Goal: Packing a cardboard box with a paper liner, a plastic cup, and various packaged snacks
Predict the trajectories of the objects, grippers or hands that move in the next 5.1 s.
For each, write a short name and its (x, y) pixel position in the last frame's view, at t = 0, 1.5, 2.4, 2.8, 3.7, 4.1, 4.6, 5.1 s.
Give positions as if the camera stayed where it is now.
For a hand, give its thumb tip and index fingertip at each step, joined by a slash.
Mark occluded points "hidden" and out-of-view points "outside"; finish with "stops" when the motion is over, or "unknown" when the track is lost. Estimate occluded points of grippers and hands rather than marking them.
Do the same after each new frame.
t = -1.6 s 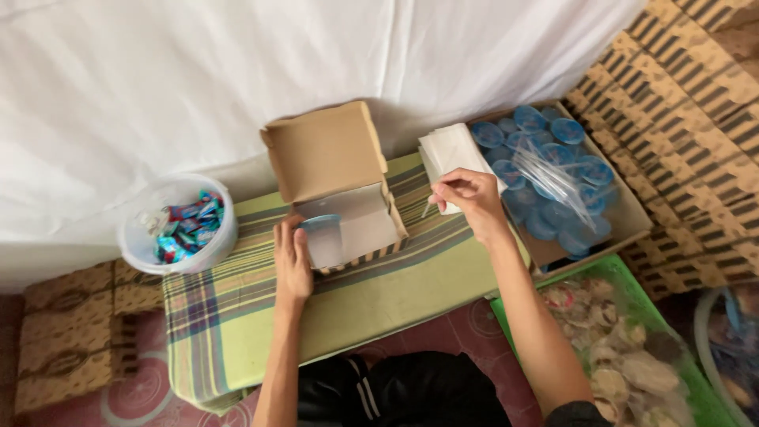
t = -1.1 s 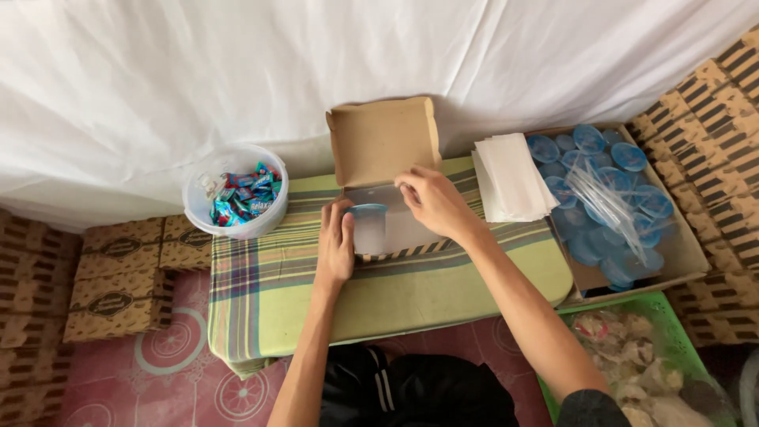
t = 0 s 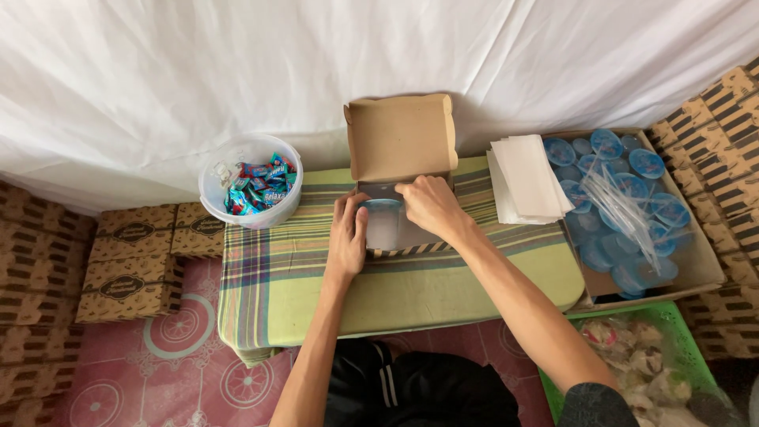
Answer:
patterned cardboard snack box: (403, 204) (401, 201) (417, 198) (419, 198) (410, 195) stops
chocolate cake in clear wrapper: (710, 406) (710, 406) (710, 406) (728, 414) (724, 344) (617, 271) (484, 270) (459, 282)
left hand: (359, 206)/(371, 199) (357, 210)/(363, 202) (372, 211)/(370, 206) (373, 213)/(367, 205) (363, 212)/(363, 203) (367, 211)/(372, 199) (446, 280)/(432, 254) (438, 272)/(436, 268)
right hand: (410, 195)/(403, 197) (593, 260)/(573, 269) (623, 369)/(613, 346) (716, 410)/(749, 411) (722, 352)/(753, 349) (588, 287)/(621, 258) (476, 296)/(488, 250) (455, 296)/(463, 262)

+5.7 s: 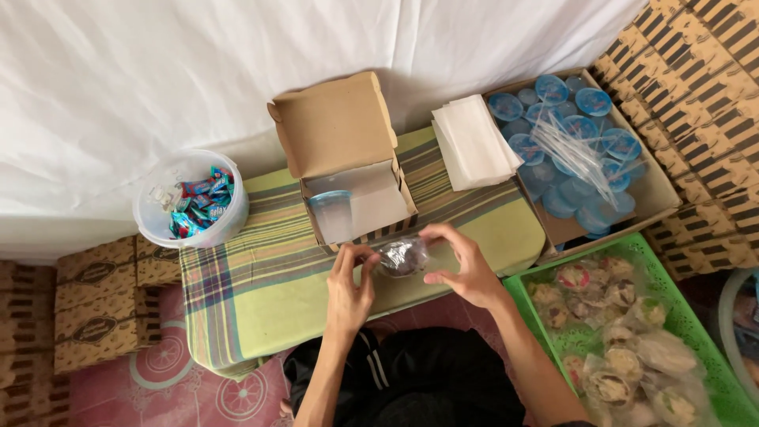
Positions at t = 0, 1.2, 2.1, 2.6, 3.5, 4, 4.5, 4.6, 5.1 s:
chocolate cake in clear wrapper: (401, 256) (401, 270) (399, 231) (388, 214) (369, 213) stops
left hand: (373, 255)/(376, 255) (374, 262)/(377, 262) (371, 246)/(351, 221) (356, 219)/(335, 203) (353, 222)/(346, 213) (345, 217)/(348, 213) (354, 222)/(351, 217) (353, 221)/(350, 221) (344, 233)/(351, 220)
right hand: (418, 281)/(420, 237) (429, 253)/(432, 247) (408, 256)/(431, 203) (387, 246)/(404, 202) (388, 195)/(389, 203) (393, 193)/(397, 181) (393, 210)/(392, 210) (393, 210)/(393, 212) (392, 213)/(387, 208)

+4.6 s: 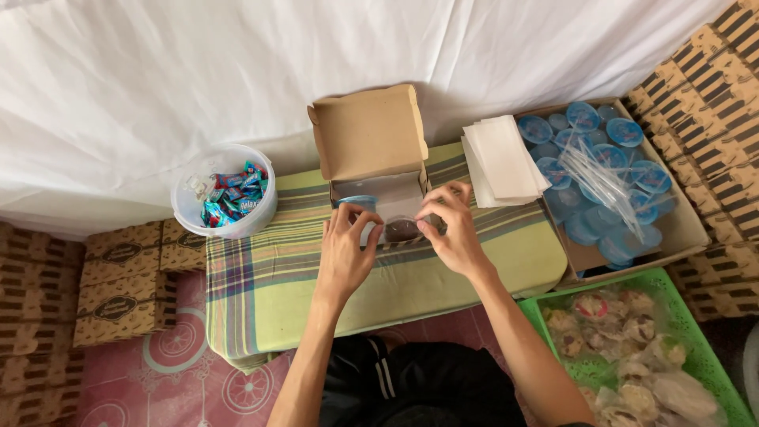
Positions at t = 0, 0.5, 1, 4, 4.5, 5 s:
vanilla bun in blue packet: hidden hidden hidden outside (654, 276) (494, 238)
left hand: (380, 228)/(377, 227) (371, 238)/(378, 227) (379, 243)/(382, 228) unknown
right hand: (418, 221)/(418, 223) (418, 223)/(413, 218) (417, 225)/(413, 220) outside (661, 277)/(690, 272) (490, 248)/(486, 237)

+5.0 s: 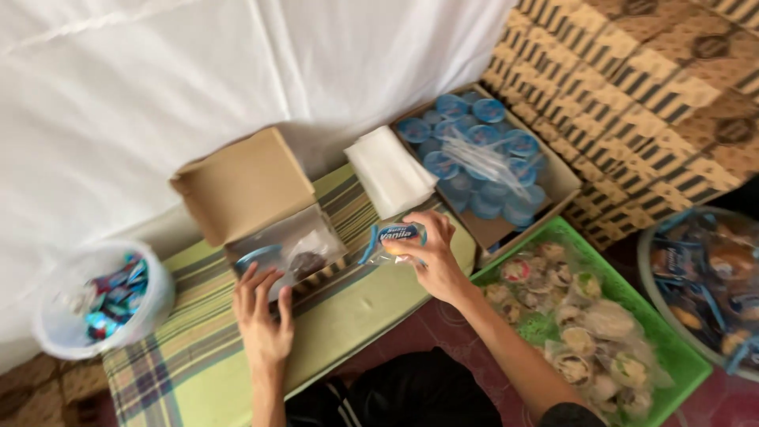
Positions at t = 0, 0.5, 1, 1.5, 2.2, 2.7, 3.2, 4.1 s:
vanilla bun in blue packet: (396, 241) (404, 246) (397, 246) (397, 246) (399, 251) (303, 218) (292, 226) (289, 232)
right hand: (397, 251)/(386, 244) (437, 265)/(405, 250) (382, 272)/(377, 231) (383, 271)/(376, 231) (409, 259)/(409, 229) (304, 234)/(311, 188) (299, 233)/(291, 204) (292, 253)/(281, 242)

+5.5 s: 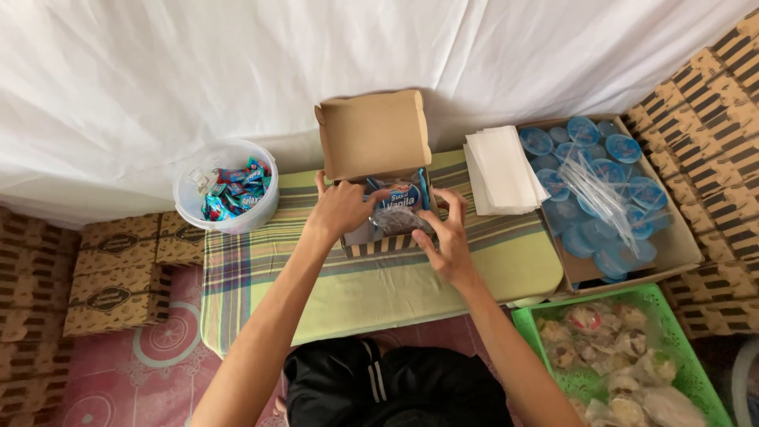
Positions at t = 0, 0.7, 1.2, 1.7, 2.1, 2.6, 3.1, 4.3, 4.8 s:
small red and blue candy: hidden hidden (221, 171) (213, 165) (266, 165) (353, 175) (384, 188) (396, 187) (399, 187)
left hand: (387, 191)/(363, 202) (241, 185)/(234, 173) (230, 174)/(228, 170) (233, 167)/(230, 166) (283, 172)/(285, 163) (357, 188)/(355, 156) (388, 200)/(394, 182) (396, 186)/(394, 182) (392, 188)/(388, 184)
right hand: (414, 231)/(416, 217) (413, 232)/(420, 219) (413, 233)/(420, 220) (414, 232)/(421, 222) (416, 233)/(426, 204) (408, 247)/(404, 217) (410, 244)/(406, 215) (415, 235)/(410, 206) (415, 235)/(411, 206)

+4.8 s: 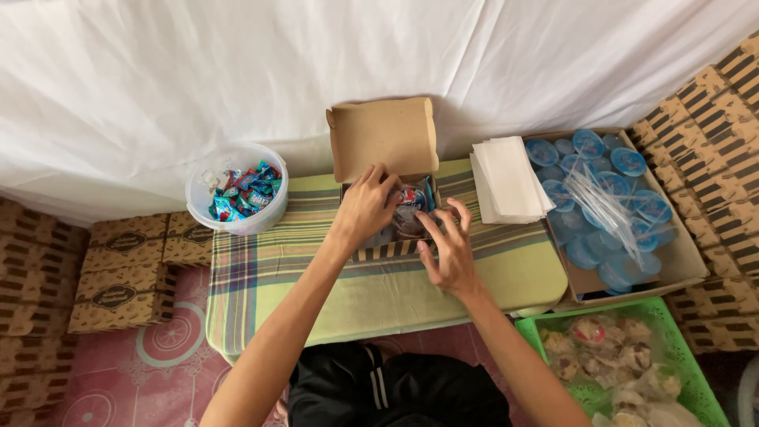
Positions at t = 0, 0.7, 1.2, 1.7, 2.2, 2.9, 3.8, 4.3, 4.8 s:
patterned cardboard snack box: (389, 197) (388, 200) (388, 200) (388, 200) (388, 200) (391, 201) (395, 211) (392, 203) (397, 216)
left hand: (399, 195)/(395, 191) (402, 192)/(400, 189) (402, 194)/(403, 189) (401, 201)/(405, 196) (353, 165)/(354, 158) (338, 187)/(336, 175) (342, 196)/(337, 184) (335, 191)/(334, 180) (335, 197)/(339, 182)
right hand: (421, 242)/(417, 213) (432, 243)/(431, 214) (429, 244)/(426, 217) (430, 243)/(426, 220) (433, 244)/(429, 216) (446, 230)/(441, 212) (450, 215)/(441, 184) (444, 217)/(446, 176) (451, 221)/(448, 191)

